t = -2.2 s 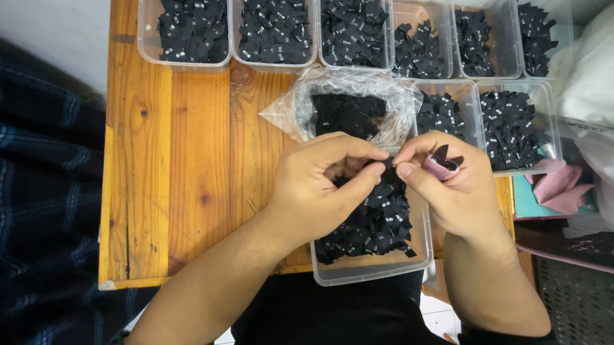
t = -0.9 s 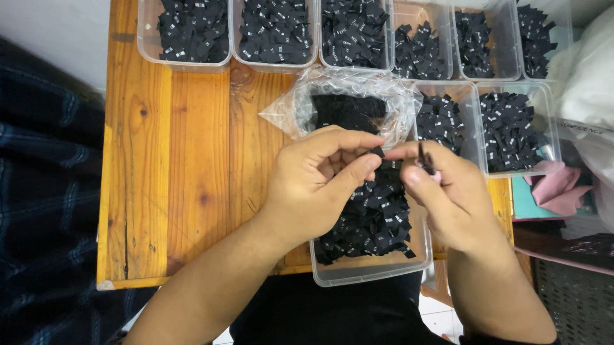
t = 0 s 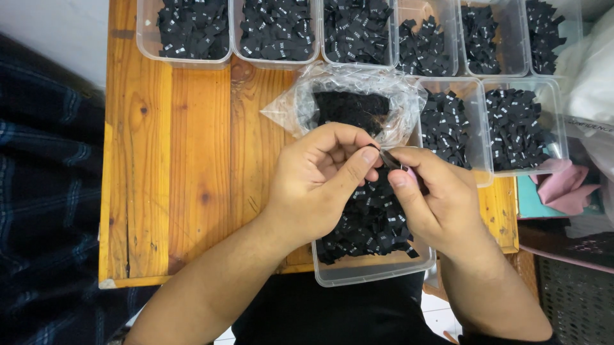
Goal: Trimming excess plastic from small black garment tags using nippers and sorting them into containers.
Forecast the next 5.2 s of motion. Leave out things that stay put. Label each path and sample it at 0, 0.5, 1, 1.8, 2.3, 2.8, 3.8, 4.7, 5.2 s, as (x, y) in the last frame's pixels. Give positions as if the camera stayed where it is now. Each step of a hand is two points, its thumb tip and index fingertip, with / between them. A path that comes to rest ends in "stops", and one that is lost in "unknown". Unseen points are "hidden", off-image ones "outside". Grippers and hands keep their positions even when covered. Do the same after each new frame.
left hand: (374, 153)/(375, 150) (376, 157)/(376, 153) (378, 158)/(383, 153) (377, 160)/(382, 156) (379, 165)/(382, 161) (380, 164)/(380, 162) (377, 164)/(380, 162) (378, 161)/(379, 163) (374, 158)/(380, 153)

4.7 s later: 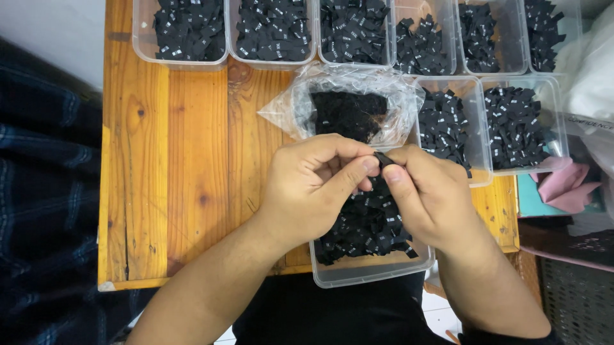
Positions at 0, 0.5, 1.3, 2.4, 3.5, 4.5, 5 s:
pink-handled nippers: (388, 162) (390, 162) (401, 157) (411, 159) (430, 167) (436, 165) (429, 167)
small black garment tag: (375, 154) (373, 152) (370, 146) (363, 150) (383, 162) (377, 155) (380, 160)
left hand: (375, 162)/(376, 163) (371, 158)/(376, 153) (366, 148)/(371, 146) (357, 146)/(354, 136) (375, 164)/(376, 156) (371, 157)/(372, 158) (374, 161)/(373, 164)
right hand: (391, 171)/(384, 167) (392, 168)/(383, 161) (393, 164)/(397, 146) (384, 167)/(398, 116) (388, 164)/(391, 166) (398, 157)/(396, 154) (385, 166)/(389, 164)

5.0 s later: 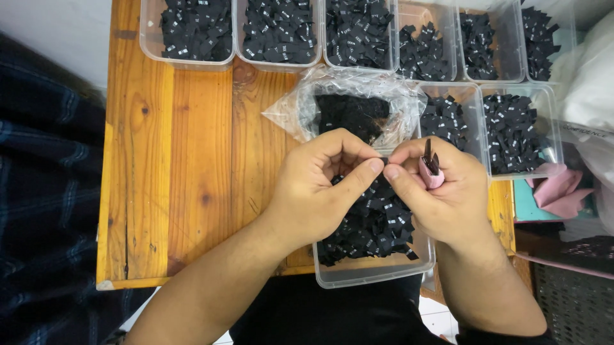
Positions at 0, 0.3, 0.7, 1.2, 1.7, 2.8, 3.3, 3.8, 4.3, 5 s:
pink-handled nippers: (431, 170) (433, 168) (428, 171) (428, 173) (437, 171) (396, 169) (393, 169) stops
right hand: (388, 168)/(392, 166) (396, 164)/(397, 166) (387, 170)/(393, 168) (387, 172)/(392, 172) (394, 168)/(397, 169) (401, 178)/(395, 187) (398, 178)/(388, 181) stops

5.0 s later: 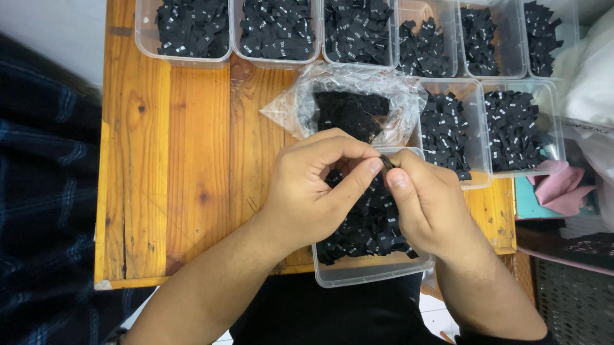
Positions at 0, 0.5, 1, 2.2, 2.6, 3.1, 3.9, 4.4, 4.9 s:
pink-handled nippers: (390, 165) (390, 165) (389, 168) (427, 165) (428, 148) (451, 47) (422, 47) (399, 193) (372, 212)
small black garment tag: (381, 159) (381, 159) (381, 163) (374, 153) (384, 146) (412, 53) hidden hidden hidden
left hand: (376, 160)/(379, 167) (376, 160)/(379, 167) (378, 165)/(380, 172) (370, 160)/(374, 131) (371, 154)/(377, 133) (308, 106)/(308, 96) (312, 107)/(314, 94) (310, 112)/(310, 98) (315, 118)/(314, 103)
right hand: (394, 173)/(389, 183) (396, 173)/(390, 184) (393, 177)/(385, 179) (391, 166)/(393, 149) (391, 145)/(394, 146) (414, 55)/(416, 62) (403, 47)/(405, 25) (398, 201)/(381, 183) (385, 215)/(379, 210)

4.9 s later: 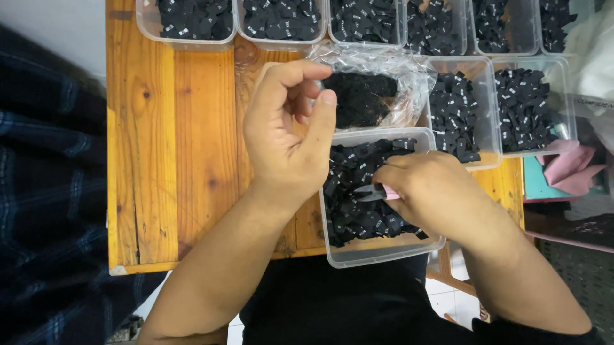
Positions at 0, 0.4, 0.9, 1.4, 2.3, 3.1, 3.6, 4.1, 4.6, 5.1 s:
pink-handled nippers: (382, 193) (390, 192) (392, 189) (382, 193) (436, 173) (386, 188) (413, 193) (421, 194) (445, 167) (459, 161)
small black garment tag: hidden hidden hidden hidden hidden (361, 104) (370, 110) (398, 144) (392, 136) (398, 153)
left hand: (328, 92)/(328, 76) (341, 102)/(346, 88) (342, 102)/(346, 89) (341, 101)/(343, 86) (388, 132)/(387, 142) (360, 107)/(357, 112) (366, 116)/(366, 116) (394, 145)/(393, 148) (393, 146)/(397, 116) (392, 161)/(405, 123)
right hand: (395, 196)/(389, 190) (390, 201)/(383, 184) (397, 200)/(388, 181) (393, 195)/(402, 191) (405, 167)/(402, 171) (403, 207)/(379, 173) (400, 227)/(371, 168) (394, 202)/(383, 189) (414, 166)/(404, 159) (409, 159)/(412, 146)

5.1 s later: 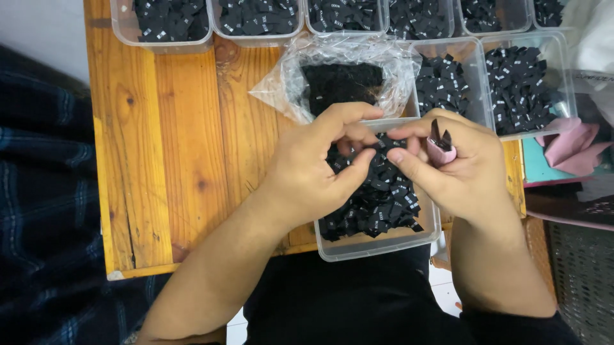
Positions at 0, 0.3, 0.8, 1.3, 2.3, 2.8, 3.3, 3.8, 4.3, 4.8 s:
pink-handled nippers: (440, 149) (430, 144) (419, 108) (408, 80) (425, 95) (427, 100) (417, 111) (430, 101) (430, 106) (450, 91)
small black garment tag: (375, 145) (377, 141) (365, 110) (374, 65) (373, 77) (377, 90) (380, 96) (384, 101) (383, 105) (381, 68)
left hand: (371, 153)/(379, 114) (369, 149)/(377, 113) (365, 122)/(364, 100) (367, 71)/(371, 61) (371, 88)/(374, 66) (368, 98)/(367, 87) (389, 94)/(398, 80) (384, 100)/(387, 85) (382, 104)/(382, 91) (373, 93)/(371, 66)
right hand: (391, 150)/(392, 136) (379, 143)/(387, 142) (371, 111)/(373, 113) (409, 89)/(381, 53) (385, 102)/(384, 78) (382, 109)/(381, 94) (382, 117)/(385, 112) (391, 106)/(387, 101) (388, 112)/(387, 107) (412, 96)/(406, 69)

